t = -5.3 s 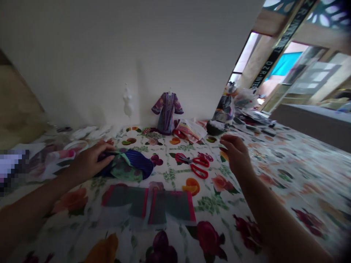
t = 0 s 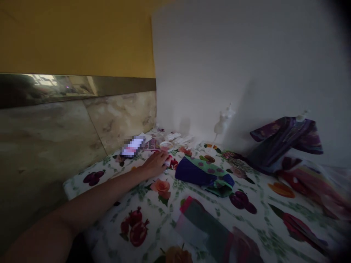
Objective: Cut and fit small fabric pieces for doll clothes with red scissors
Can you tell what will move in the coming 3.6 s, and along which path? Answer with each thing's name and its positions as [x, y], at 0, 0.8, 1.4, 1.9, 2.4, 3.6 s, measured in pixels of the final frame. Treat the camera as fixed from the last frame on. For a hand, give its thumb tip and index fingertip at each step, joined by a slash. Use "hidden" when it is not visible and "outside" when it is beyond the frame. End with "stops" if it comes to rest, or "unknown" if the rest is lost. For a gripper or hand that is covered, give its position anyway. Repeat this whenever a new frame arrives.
left hand: [164, 164]/[169, 158] [166, 163]/[165, 158] [157, 155]/[156, 152] [169, 156]/[170, 151] [182, 166]/[191, 157] [192, 187]/[193, 180]

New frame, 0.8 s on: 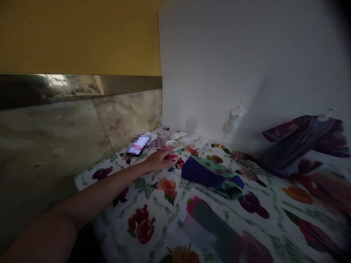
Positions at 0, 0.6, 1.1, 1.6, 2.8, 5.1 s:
left hand: [173, 163]/[172, 158] [164, 154]/[162, 151] [176, 156]/[177, 150] [190, 166]/[199, 157] [200, 188]/[200, 180] [193, 185]/[205, 178]

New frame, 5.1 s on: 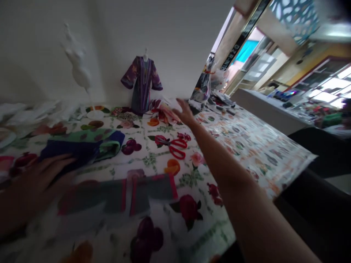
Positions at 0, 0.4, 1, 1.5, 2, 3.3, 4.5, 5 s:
blue and green patterned fabric: [82, 147] [82, 147] [82, 147] [66, 154] [79, 118] outside stops
pink and white fabric scrap: outside outside outside outside outside outside hidden [1, 212]
left hand: [68, 176]/[76, 159] [72, 172]/[75, 160] [18, 160]/[46, 158] outside outside unknown
right hand: [171, 112]/[175, 102] [196, 130]/[198, 123] [105, 236]/[75, 217] [103, 152]/[89, 145] [114, 113]/[96, 98] outside unknown

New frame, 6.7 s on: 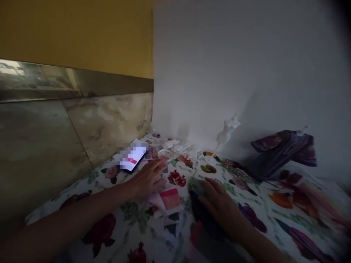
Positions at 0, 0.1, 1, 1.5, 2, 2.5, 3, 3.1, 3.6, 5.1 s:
black smartphone: [133, 157] [133, 157] [133, 157] [138, 155] [135, 151] [123, 138] [119, 135] [118, 135] [117, 134] hidden
left hand: [164, 179]/[168, 166] [169, 178]/[171, 166] [169, 167]/[172, 160] [141, 165]/[134, 151] [134, 160]/[130, 146] [127, 150]/[117, 133] [123, 148]/[113, 131] [123, 147]/[113, 131] [120, 146]/[112, 130] unknown
right hand: [202, 196]/[200, 182] [198, 198]/[197, 184] [197, 200]/[196, 186] [198, 200]/[197, 186] [192, 188]/[190, 176] [163, 162]/[159, 158] [161, 153]/[156, 144] [163, 149]/[157, 140] [168, 138]/[169, 135] unknown

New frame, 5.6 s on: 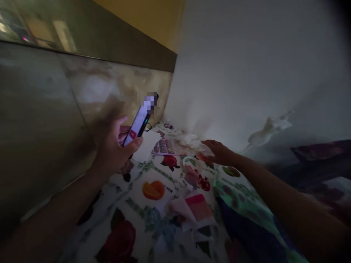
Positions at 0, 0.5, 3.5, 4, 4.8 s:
black smartphone: [140, 123] [137, 119] [148, 145] [142, 146] [142, 146]
left hand: [140, 135]/[127, 117] [137, 133]/[124, 114] [167, 153]/[167, 142] [189, 207]/[186, 184] [194, 222]/[202, 208]
right hand: [205, 155]/[199, 142] [133, 158]/[134, 148] [234, 204]/[233, 188] [237, 211]/[234, 191] [246, 225]/[224, 207]

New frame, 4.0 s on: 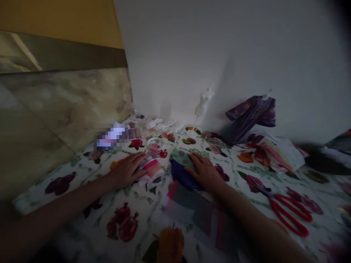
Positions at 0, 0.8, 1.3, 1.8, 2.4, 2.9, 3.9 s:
pink and white fabric scrap: [151, 169] [153, 169] [158, 186] [155, 186] [155, 186] [155, 186] hidden
left hand: [146, 170]/[148, 157] [147, 178]/[157, 169] [161, 229]/[167, 190] outside/[171, 231] [126, 175]/[133, 163] [130, 178]/[132, 164] [178, 199]/[184, 183]
right hand: [187, 167]/[188, 154] [187, 173]/[175, 166] [185, 212]/[175, 189] outside/[168, 233] [221, 243]/[213, 202] [228, 227]/[222, 201] [264, 216]/[260, 196]

